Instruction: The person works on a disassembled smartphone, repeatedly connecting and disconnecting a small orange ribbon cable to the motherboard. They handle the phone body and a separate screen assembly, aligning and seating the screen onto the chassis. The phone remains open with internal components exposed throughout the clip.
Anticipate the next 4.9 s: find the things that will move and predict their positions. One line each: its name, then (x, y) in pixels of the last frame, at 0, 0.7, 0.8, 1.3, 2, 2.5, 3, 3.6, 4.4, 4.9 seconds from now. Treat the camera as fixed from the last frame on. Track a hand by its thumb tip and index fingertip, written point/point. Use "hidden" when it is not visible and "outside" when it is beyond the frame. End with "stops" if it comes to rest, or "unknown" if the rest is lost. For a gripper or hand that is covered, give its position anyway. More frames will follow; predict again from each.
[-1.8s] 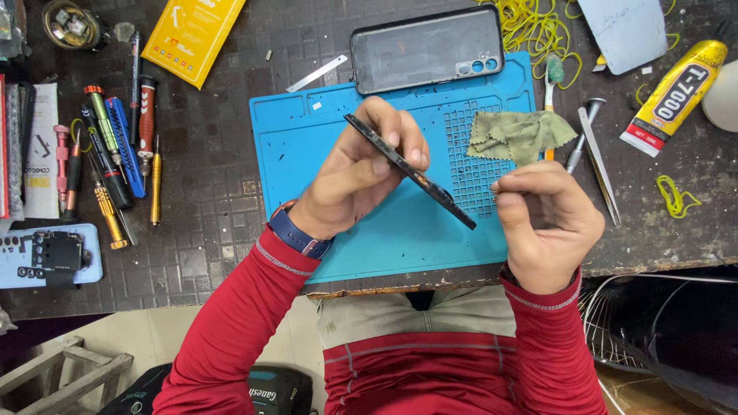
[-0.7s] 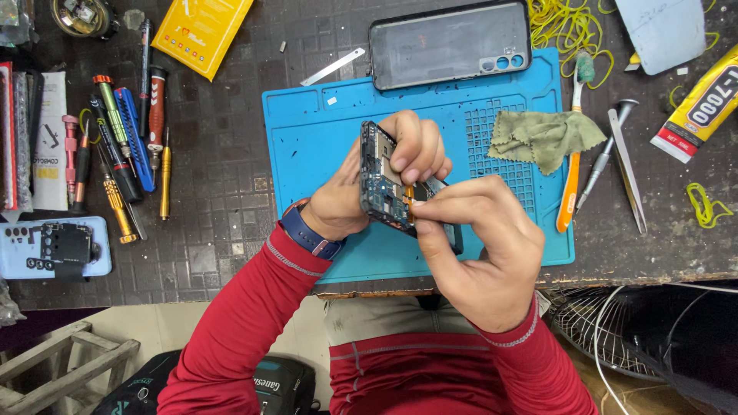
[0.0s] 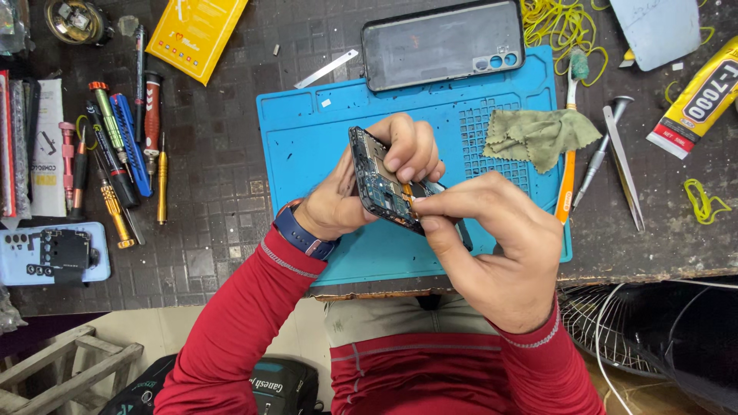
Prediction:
opened black smartphone: (404, 190) (404, 190) (404, 189) (404, 188) (404, 187) (400, 185) (400, 186) (407, 188) (414, 230) (413, 232)
small orange ribbon cable: (412, 206) (409, 205) (409, 204) (409, 202) (408, 206) (407, 207) (408, 211) (415, 213) (441, 262) (441, 263)
left hand: (372, 220)/(384, 172) (370, 215)/(383, 171) (369, 215)/(382, 171) (377, 214)/(381, 165) (384, 221)/(386, 166) (383, 219)/(382, 166) (386, 230)/(384, 173) (392, 234)/(388, 174) (408, 246)/(382, 229) (407, 258)/(378, 230)
right hand: (429, 215)/(431, 200) (424, 211)/(424, 199) (424, 211)/(424, 199) (421, 216)/(423, 199) (401, 220)/(422, 200) (403, 211)/(417, 201) (404, 212)/(417, 204) (405, 221)/(431, 207) (408, 247)/(450, 239) (409, 250)/(451, 241)

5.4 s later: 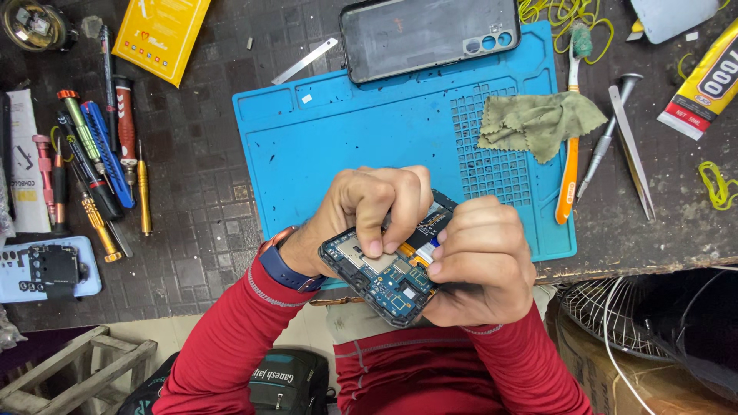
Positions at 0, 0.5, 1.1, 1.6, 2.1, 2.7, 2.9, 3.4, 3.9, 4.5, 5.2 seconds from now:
opened black smartphone: (398, 252) (399, 254) (399, 251) (385, 259) (377, 267) (375, 265) (376, 264) (377, 266) (379, 266) (382, 260) (401, 252)
small orange ribbon cable: (431, 282) (431, 285) (435, 278) (408, 292) hidden hidden hidden hidden hidden (408, 287) (426, 284)
left hand: (392, 276)/(360, 250) (395, 275)/(361, 251) (390, 275)/(359, 249) (378, 281)/(341, 247) (377, 292)/(344, 254) (376, 294)/(344, 252) (378, 293)/(347, 254) (374, 295)/(350, 253) (377, 291)/(347, 252) (380, 284)/(347, 244) (395, 278)/(359, 241)
right hand: (397, 269)/(440, 262) (414, 253)/(436, 263) (409, 267)/(460, 263) (391, 304)/(414, 273) (419, 307)/(409, 291) (405, 297)/(400, 283) (406, 296)/(404, 281) (407, 294)/(406, 281) (410, 291)/(412, 279) (414, 299)/(420, 280) (415, 274)/(437, 266)

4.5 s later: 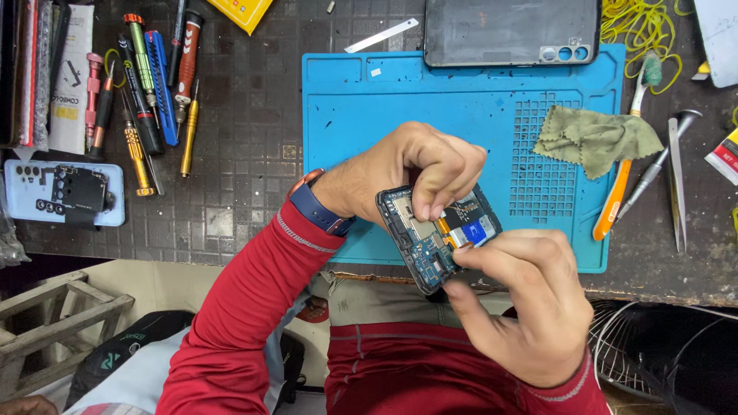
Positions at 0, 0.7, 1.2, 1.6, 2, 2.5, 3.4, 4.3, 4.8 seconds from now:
opened black smartphone: (441, 228) (458, 225) (460, 224) (462, 224) (464, 223) (469, 219) (463, 206) (455, 177) (455, 176)
small orange ribbon cable: (454, 262) (474, 262) (478, 256) (477, 260) (479, 258) (502, 244) (506, 228) (489, 192) (491, 189)
left hand: (439, 249)/(403, 209) (454, 246)/(417, 207) (456, 241)/(419, 207) (459, 237)/(418, 208) (460, 242)/(423, 208) (469, 264)/(482, 234) (487, 255)/(499, 219) (489, 213)/(487, 175) (489, 215)/(486, 176)
right hand: (455, 276)/(472, 255) (464, 251)/(489, 245) (463, 251)/(496, 239) (476, 250)/(490, 244) (471, 250)/(495, 242) (478, 254)/(538, 246) (491, 222)/(526, 226) (494, 190)/(530, 193) (495, 186)/(528, 193)

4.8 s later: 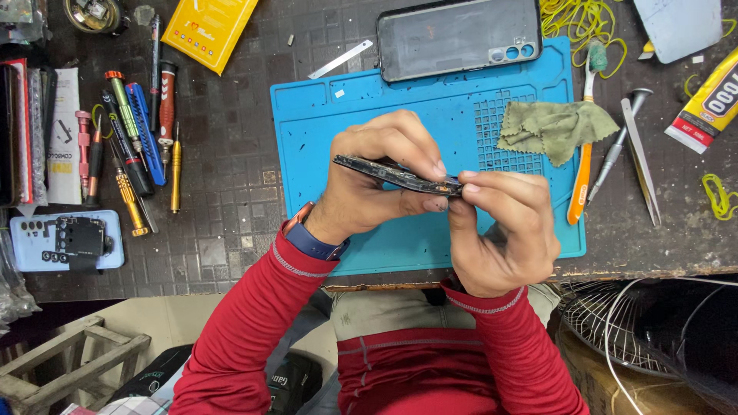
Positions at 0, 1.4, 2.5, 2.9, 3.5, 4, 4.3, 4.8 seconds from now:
opened black smartphone: (409, 180) (416, 172) (420, 168) (420, 166) (419, 163) stops
left hand: (445, 211)/(434, 177) (434, 165)/(430, 156) (436, 157)/(439, 147) (437, 156)/(438, 149) (434, 152)/(434, 122) (437, 145)/(441, 130) (437, 140)/(437, 132) (436, 131)/(444, 134)
right hand: (450, 184)/(476, 186) (448, 191)/(471, 170) (453, 187)/(478, 168) (455, 184)/(475, 164) (458, 181)/(473, 162) (458, 176)/(472, 158) (461, 174)/(471, 157) (460, 169)/(470, 149)

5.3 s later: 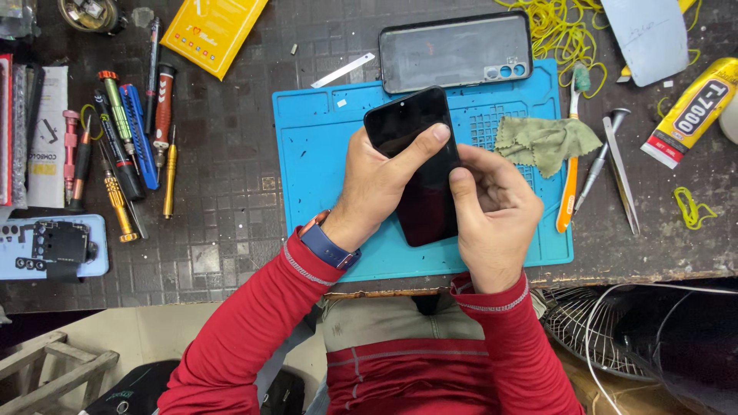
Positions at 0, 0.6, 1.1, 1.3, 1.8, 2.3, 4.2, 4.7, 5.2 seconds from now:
opened black smartphone: (420, 166) (419, 172) (419, 174) (419, 173) (418, 173) (413, 171) (418, 165) (416, 169) (394, 166)
left hand: (439, 132)/(441, 126) (439, 135)/(441, 132) (438, 138)/(441, 133) (437, 138)/(440, 133) (438, 137)/(440, 134) (441, 136)/(438, 133) (441, 132)/(435, 124) (442, 135)/(438, 128) (397, 107)/(410, 120)
right hand: (456, 171)/(462, 147) (455, 174)/(460, 152) (453, 174)/(459, 154) (454, 173)/(460, 153) (454, 173)/(459, 154) (451, 172)/(456, 153) (453, 170)/(456, 151) (453, 172)/(455, 153) (420, 257)/(439, 148)

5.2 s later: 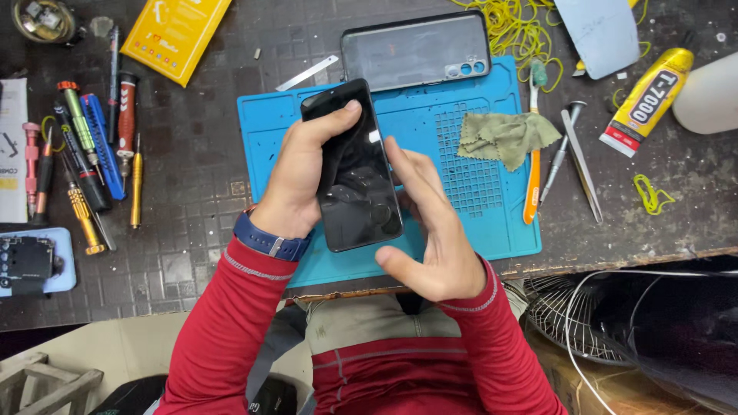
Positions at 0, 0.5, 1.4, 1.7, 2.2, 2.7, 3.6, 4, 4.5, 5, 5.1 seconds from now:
opened black smartphone: (352, 165) (349, 153) (368, 173) (370, 183) (385, 184) (393, 184) (394, 185) (390, 186) stops
small orange ribbon cable: hidden hidden (334, 174) (341, 190) (370, 179) (386, 168) (389, 171) (385, 170) (437, 120) (440, 101) (445, 99)
left hand: (351, 107)/(366, 119) (342, 93)/(359, 114) (296, 113)/(372, 114) (302, 113)/(389, 148) (331, 124)/(402, 143) (349, 136)/(406, 139) (360, 142)/(411, 156) (362, 117)/(409, 161) (352, 111)/(429, 123) (352, 110)/(430, 116) (352, 111)/(430, 115)
right hand: (383, 253)/(393, 144) (368, 247)/(403, 142) (386, 222)/(402, 198) (390, 222)/(402, 205) (409, 180)/(412, 163) (402, 167)/(403, 150) (396, 171)/(397, 151) (396, 171)/(400, 151) (458, 106)/(467, 96) (463, 95)/(436, 76) (467, 98)/(440, 89)

